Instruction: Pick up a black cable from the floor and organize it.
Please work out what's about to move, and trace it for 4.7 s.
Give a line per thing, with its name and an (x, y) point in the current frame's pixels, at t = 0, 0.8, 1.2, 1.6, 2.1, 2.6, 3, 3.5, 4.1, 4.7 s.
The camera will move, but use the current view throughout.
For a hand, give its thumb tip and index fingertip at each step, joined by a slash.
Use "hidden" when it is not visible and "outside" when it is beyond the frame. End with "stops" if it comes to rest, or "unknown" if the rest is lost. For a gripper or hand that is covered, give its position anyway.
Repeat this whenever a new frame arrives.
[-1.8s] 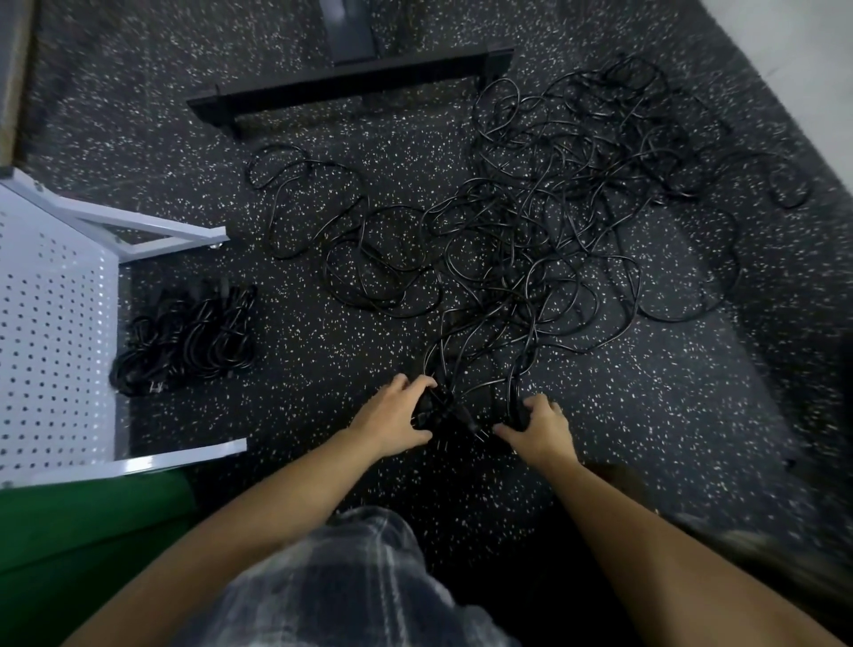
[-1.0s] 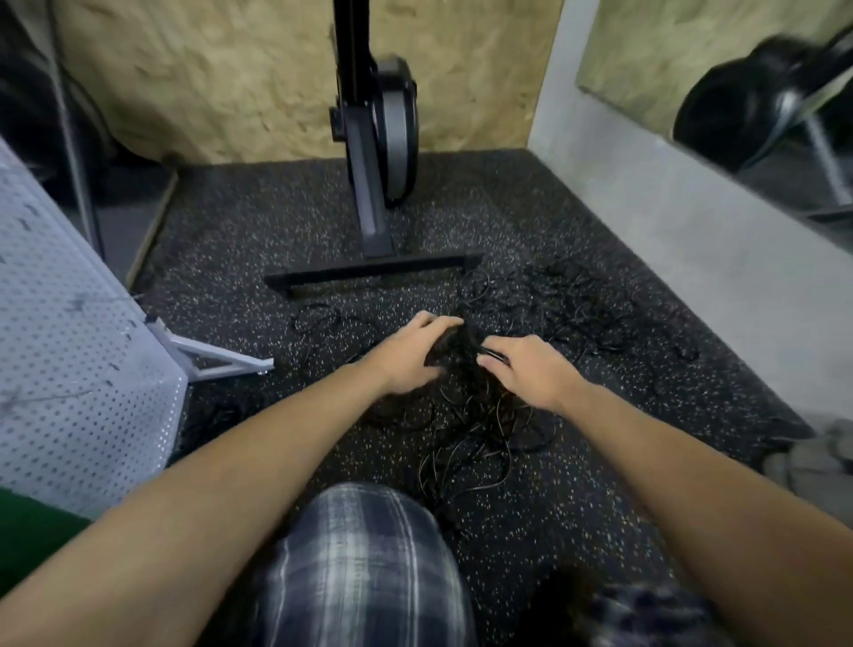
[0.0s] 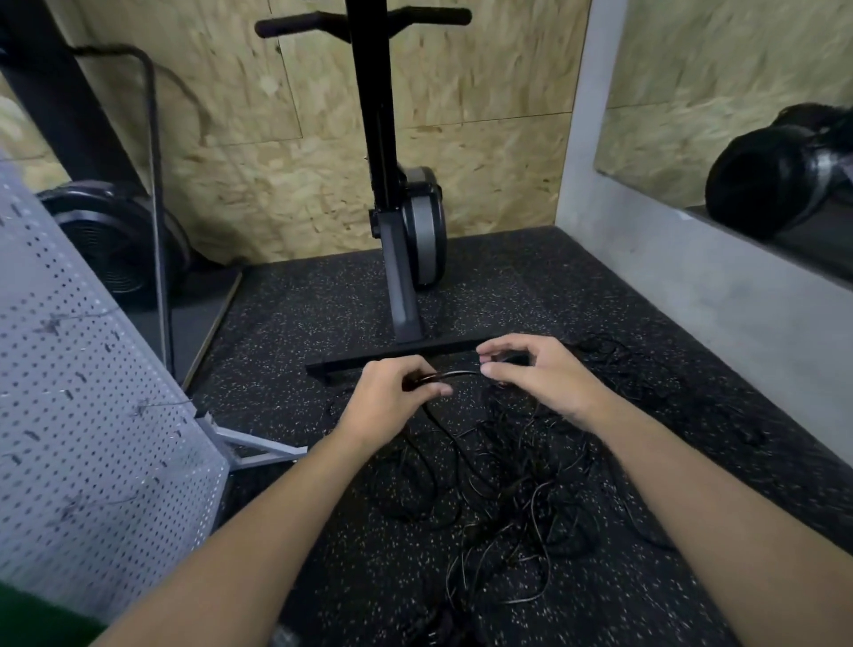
long black power cable: (456, 374) (445, 346) (439, 317) (422, 342) (457, 332) (513, 326) (444, 363) (437, 367) (459, 336) (459, 333)
left hand: (451, 390)/(438, 390) (424, 410)/(429, 409) (385, 340)/(394, 330) (380, 326)/(388, 316) (426, 399)/(444, 374) (438, 408)/(432, 420) (436, 361)/(426, 347) (408, 354)/(405, 360) (415, 338)/(426, 336) (440, 354)/(448, 354)
right hand: (482, 367)/(476, 352) (499, 339)/(492, 359) (491, 359)/(470, 361) (425, 386)/(424, 384) (456, 352)/(452, 370) (512, 328)/(495, 328) (446, 354)/(463, 412) (449, 389)/(463, 411) (471, 351)/(458, 371) (457, 357)/(456, 382)

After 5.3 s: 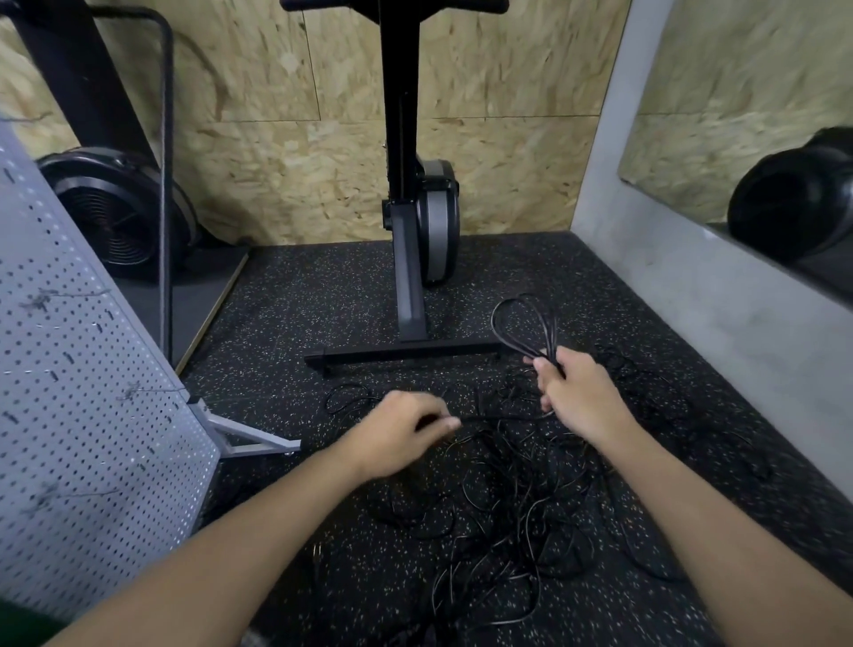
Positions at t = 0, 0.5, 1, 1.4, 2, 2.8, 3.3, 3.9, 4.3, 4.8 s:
long black power cable: (536, 341) (452, 400) (454, 373) (463, 352) (463, 347) (487, 361) (445, 397) (451, 380) (460, 366) (445, 365)
left hand: (458, 421)/(448, 433) (435, 364)/(428, 362) (392, 347)/(410, 361) (416, 359)/(424, 359) (409, 343)/(428, 343) (477, 396)/(464, 388) (448, 377)/(422, 365) (398, 384)/(414, 387) (411, 368)/(417, 371) (398, 365)/(411, 362)
right hand: (540, 360)/(539, 384) (443, 431)/(453, 436) (469, 394)/(468, 416) (481, 374)/(471, 386) (465, 375)/(455, 392) (503, 373)/(498, 385) (434, 418)/(427, 411) (467, 395)/(466, 405) (478, 385)/(496, 402) (450, 396)/(453, 403)

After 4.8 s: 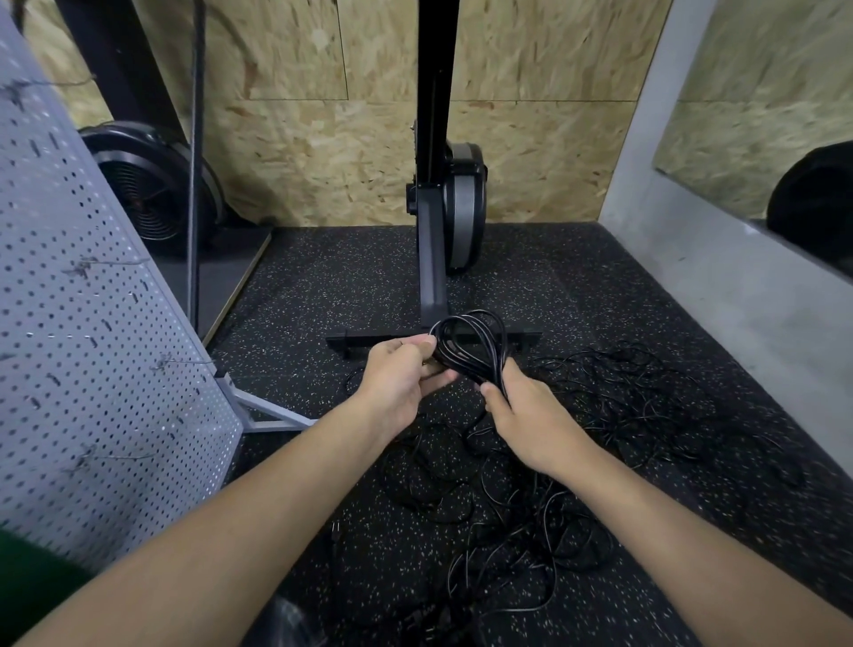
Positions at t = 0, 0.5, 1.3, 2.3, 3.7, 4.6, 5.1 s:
long black power cable: (477, 350) (485, 349) (515, 369) (480, 375) (495, 358) (535, 363) (491, 394)
left hand: (429, 347)/(442, 345) (442, 330)/(451, 333) (489, 366)/(486, 364) (460, 344)/(452, 356) (480, 365)/(474, 356) (524, 387)/(512, 379) (496, 376)/(478, 353)
right hand: (483, 381)/(484, 388) (484, 377)/(479, 391) (522, 386)/(511, 381) (491, 391)/(482, 408) (488, 387)/(489, 401) (536, 371)/(529, 383) (489, 414)/(488, 412)

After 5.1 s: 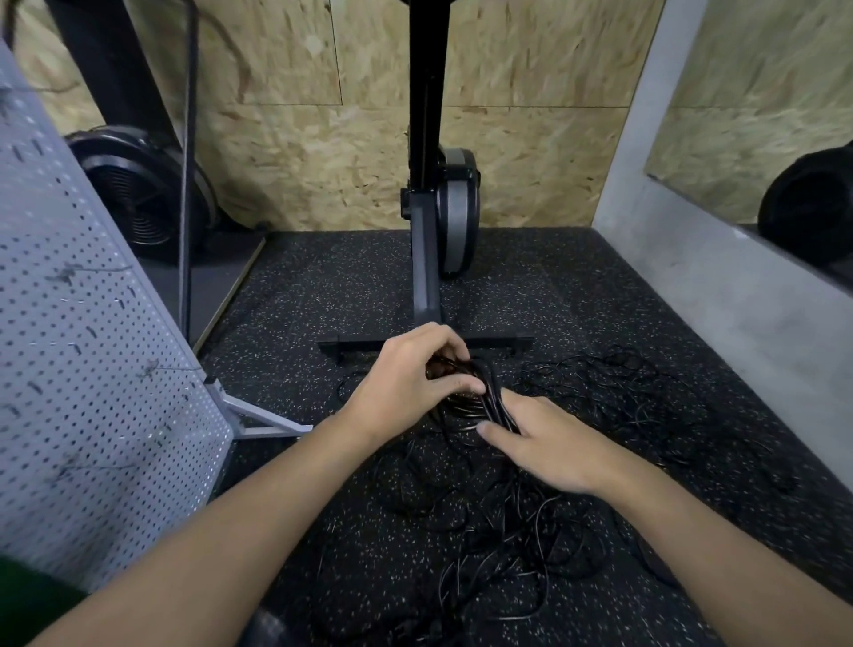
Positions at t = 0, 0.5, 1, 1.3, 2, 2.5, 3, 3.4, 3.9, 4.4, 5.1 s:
long black power cable: (477, 402) (474, 411) (472, 416) (478, 394) (475, 376) (479, 370) (526, 326) (514, 367) (470, 406) (468, 400) (484, 371)
left hand: (482, 384)/(464, 361) (460, 457)/(485, 351) (456, 441)/(449, 418) (468, 429)/(462, 376) (446, 359)/(459, 376) (447, 345)/(463, 362) (502, 466)/(497, 482) (491, 395)/(481, 384) (478, 384)/(464, 358) (444, 374)/(451, 363) (453, 363)/(461, 378)
right hand: (475, 421)/(475, 419) (485, 437)/(474, 438) (487, 438)/(495, 440) (499, 417)/(509, 424) (482, 401)/(485, 405) (479, 398)/(480, 412) (516, 355)/(512, 366) (515, 385)/(509, 375) (472, 427)/(469, 418) (481, 423)/(479, 433) (497, 395)/(498, 399)

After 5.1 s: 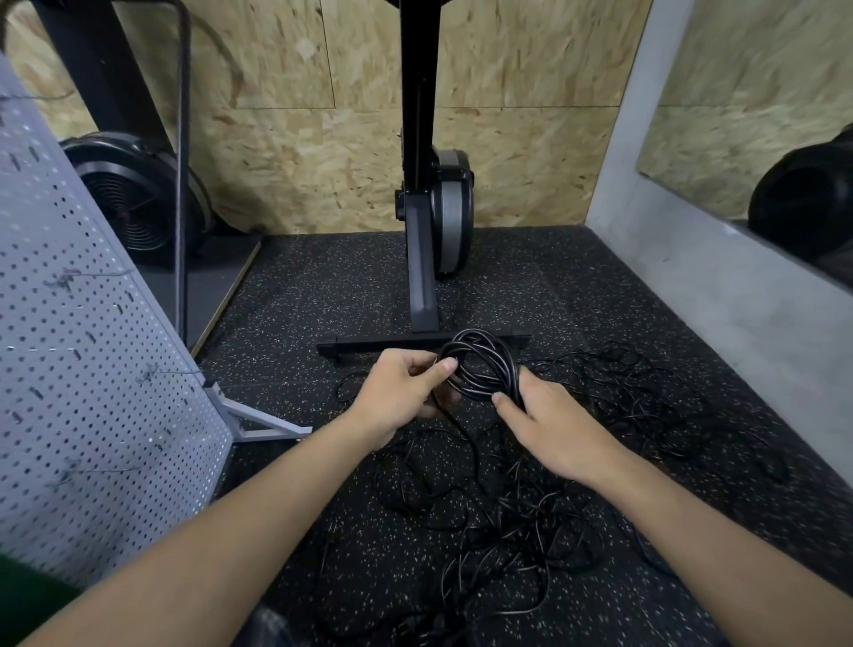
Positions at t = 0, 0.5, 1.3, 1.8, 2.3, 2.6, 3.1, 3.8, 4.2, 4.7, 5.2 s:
long black power cable: (481, 367) (472, 372) (562, 319) (494, 371) (477, 408) (483, 397) (501, 367) (481, 372) (475, 379) (466, 398) (478, 376)
left hand: (451, 360)/(459, 375) (435, 357)/(452, 364) (482, 419)/(470, 438) (477, 388)/(469, 379) (477, 388)/(460, 372) (461, 367)/(446, 373) (445, 369)/(437, 377) (443, 359)/(440, 372) (453, 358)/(447, 346) (460, 365)/(457, 365) (450, 334)/(466, 361)
right hand: (494, 390)/(496, 395) (471, 406)/(462, 392) (545, 342)/(545, 355) (486, 386)/(504, 389) (476, 443)/(482, 430) (493, 426)/(486, 426) (504, 401)/(498, 399) (476, 403)/(472, 398) (468, 418)/(471, 420) (457, 434)/(454, 417) (466, 412)/(467, 407)

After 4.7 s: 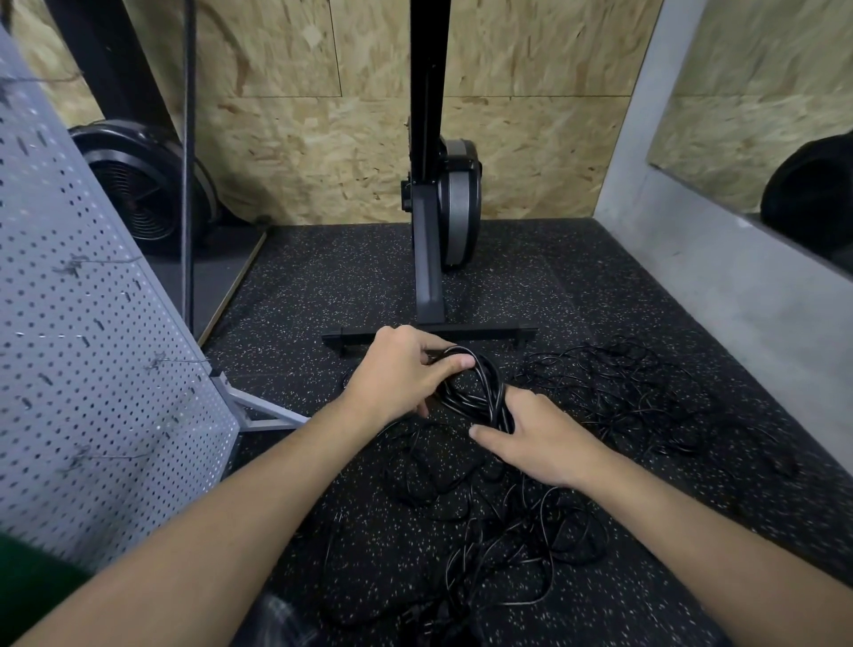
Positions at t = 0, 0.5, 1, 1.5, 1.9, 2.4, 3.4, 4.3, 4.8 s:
long black power cable: (476, 388) (489, 366) (551, 310) (517, 367) (485, 394) (490, 387) (476, 409) (484, 369) (471, 375)
left hand: (471, 356)/(467, 356) (461, 323)/(476, 352) (484, 468)/(479, 475) (482, 368)/(472, 361) (476, 353)/(464, 350) (474, 369)/(482, 334) (471, 385)/(464, 386) (450, 346)/(461, 372) (434, 349)/(449, 354)
right hand: (466, 425)/(464, 407) (476, 402)/(477, 397) (528, 340)/(530, 352) (508, 387)/(511, 370) (462, 441)/(473, 406) (491, 416)/(494, 425) (482, 436)/(492, 398) (488, 393)/(507, 365) (466, 404)/(470, 372)

